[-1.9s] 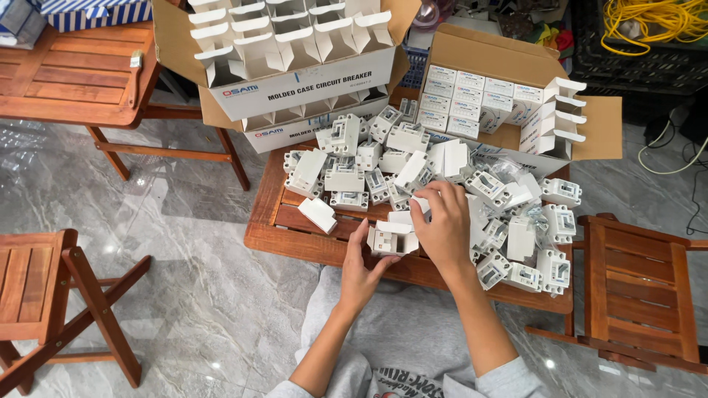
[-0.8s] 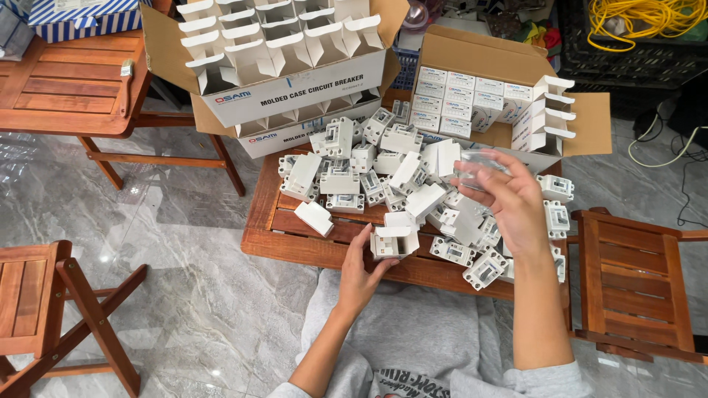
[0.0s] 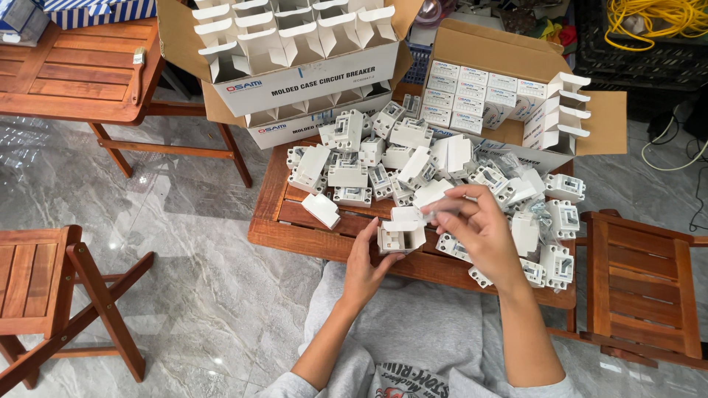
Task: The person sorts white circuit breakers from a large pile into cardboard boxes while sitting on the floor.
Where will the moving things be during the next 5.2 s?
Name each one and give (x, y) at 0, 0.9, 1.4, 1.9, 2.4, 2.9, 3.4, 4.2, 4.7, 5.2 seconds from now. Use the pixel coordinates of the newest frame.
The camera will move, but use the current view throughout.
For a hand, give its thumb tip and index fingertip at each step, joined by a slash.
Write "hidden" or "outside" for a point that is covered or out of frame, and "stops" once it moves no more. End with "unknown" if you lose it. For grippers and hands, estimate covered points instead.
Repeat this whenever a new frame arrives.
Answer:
small white OSAMI box with a breaker inside: (400, 237) (398, 238) (398, 237) (401, 235) (398, 236) (396, 238) (398, 237) (399, 234) (399, 235) (413, 256)
left hand: (401, 255)/(374, 217) (400, 253)/(373, 217) (399, 256)/(374, 228) (396, 255)/(373, 229) (397, 253)/(392, 236) (394, 249)/(381, 234) (398, 254)/(398, 247) (396, 247)/(380, 208) (396, 247)/(388, 221) (406, 266)/(399, 241)
right hand: (442, 218)/(439, 201) (413, 235)/(411, 243) (407, 234)/(412, 233) (402, 238)/(410, 236) (409, 253)/(405, 238) (409, 241)/(411, 232) (403, 252)/(404, 242) (402, 251)/(412, 223) (401, 253)/(410, 225) (412, 270)/(420, 246)

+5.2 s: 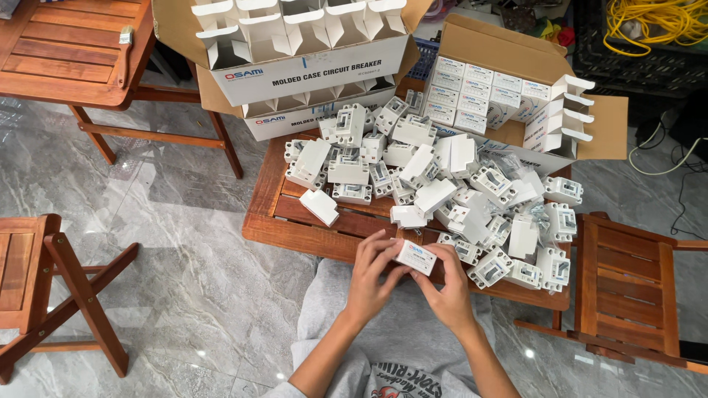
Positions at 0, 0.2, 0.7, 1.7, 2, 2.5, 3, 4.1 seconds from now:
small white OSAMI box with a breaker inside: (416, 258) (426, 265) (443, 269) (542, 110) (506, 116) stops
left hand: (408, 267)/(402, 242) (416, 272)/(416, 255) (430, 276)/(430, 257) (381, 241)/(383, 227) (379, 241)/(382, 232) stops
right hand: (413, 271)/(423, 247) (424, 279)/(435, 256) (440, 284)/(453, 260) (539, 126)/(558, 100) (507, 131)/(514, 106) (501, 129)/(522, 104) (518, 133)/(529, 103) (417, 234)/(415, 222)

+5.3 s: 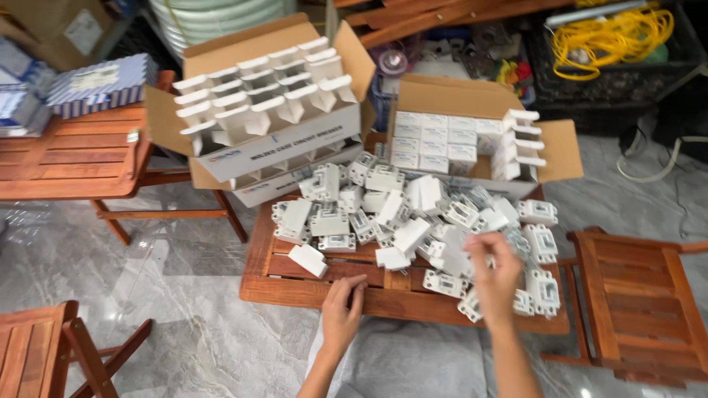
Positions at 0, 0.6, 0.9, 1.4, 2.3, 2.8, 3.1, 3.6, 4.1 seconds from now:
white circuit breaker: (537, 211) (537, 211) (537, 211) (537, 211) (539, 216) (564, 240) (409, 282) (351, 258) (359, 258)
left hand: (360, 287)/(366, 279) (358, 291)/(364, 285) (359, 291)/(365, 285) (359, 291)/(365, 286) (361, 292)/(368, 284) (369, 298)/(374, 287) (364, 293)/(386, 277) (359, 277)/(338, 244) (367, 279)/(349, 245)
right hand: (465, 244)/(462, 250) (450, 177)/(450, 176) (434, 192)/(447, 184) (451, 186)/(456, 180) (549, 227)/(546, 205) (573, 256)/(569, 227) (424, 276)/(411, 251) (365, 269)/(361, 248) (371, 262)/(366, 246)

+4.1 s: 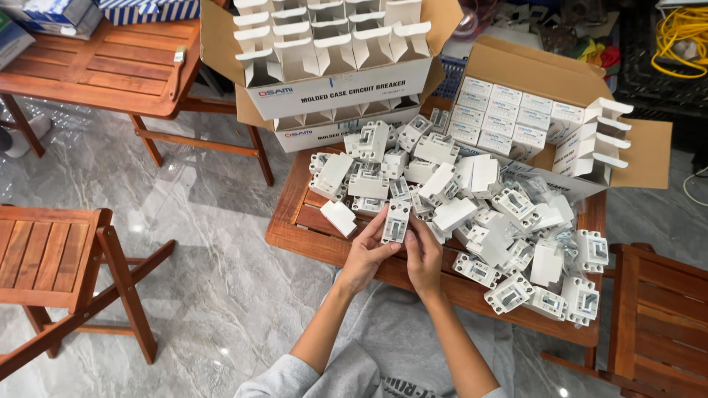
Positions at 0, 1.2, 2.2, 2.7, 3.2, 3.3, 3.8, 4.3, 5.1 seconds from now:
left hand: (398, 245)/(385, 207) (388, 233)/(387, 206) (384, 234)/(384, 207) (387, 237)/(384, 206) (386, 236)/(383, 207) (386, 236)/(384, 207) (380, 232)/(386, 210) (377, 227)/(389, 213) (382, 227)/(385, 210)
right hand: (408, 229)/(406, 212) (411, 233)/(411, 212) (409, 233)/(408, 213) (415, 230)/(406, 213) (417, 230)/(406, 215) (416, 230)/(407, 215) (415, 231)/(403, 216) (413, 232)/(403, 216) (392, 241)/(402, 218)

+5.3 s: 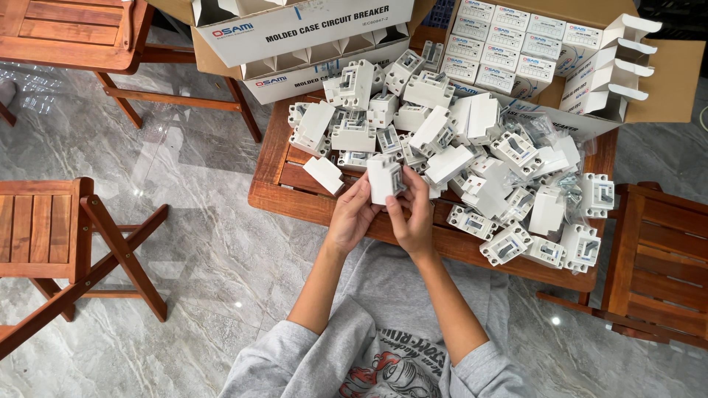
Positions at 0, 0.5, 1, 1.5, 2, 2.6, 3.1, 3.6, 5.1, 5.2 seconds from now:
left hand: (368, 183)/(374, 166) (376, 190)/(373, 168) (374, 189)/(370, 165) (372, 187)/(371, 166) (373, 187)/(372, 166) (369, 185)/(371, 171) (378, 191)/(376, 170) stops
right hand: (389, 198)/(402, 169) (409, 192)/(403, 168) (405, 191)/(400, 169) (404, 193)/(401, 170) (401, 195)/(400, 171) (403, 188)/(395, 168) (407, 185)/(402, 174) stops

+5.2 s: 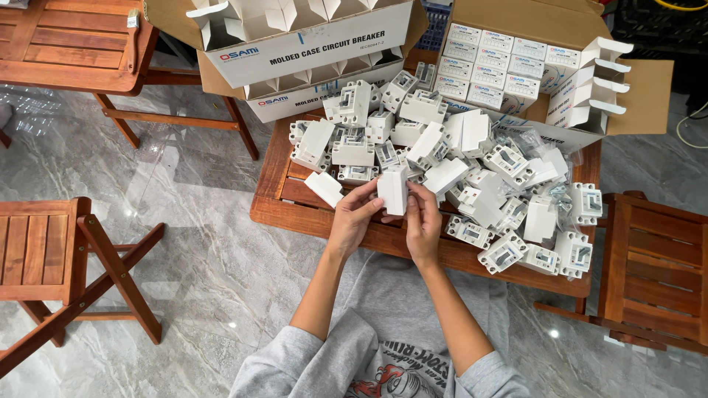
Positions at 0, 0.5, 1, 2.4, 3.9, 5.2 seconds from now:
left hand: (382, 201)/(377, 178) (381, 201)/(373, 172) (383, 213)/(376, 182) (388, 211)/(381, 178) (374, 192)/(380, 193) (372, 196)/(371, 173)
right hand: (410, 198)/(407, 181) (402, 203)/(403, 182) (395, 209)/(400, 184) (398, 208)/(406, 179) (415, 200)/(402, 181) (405, 207)/(396, 187)

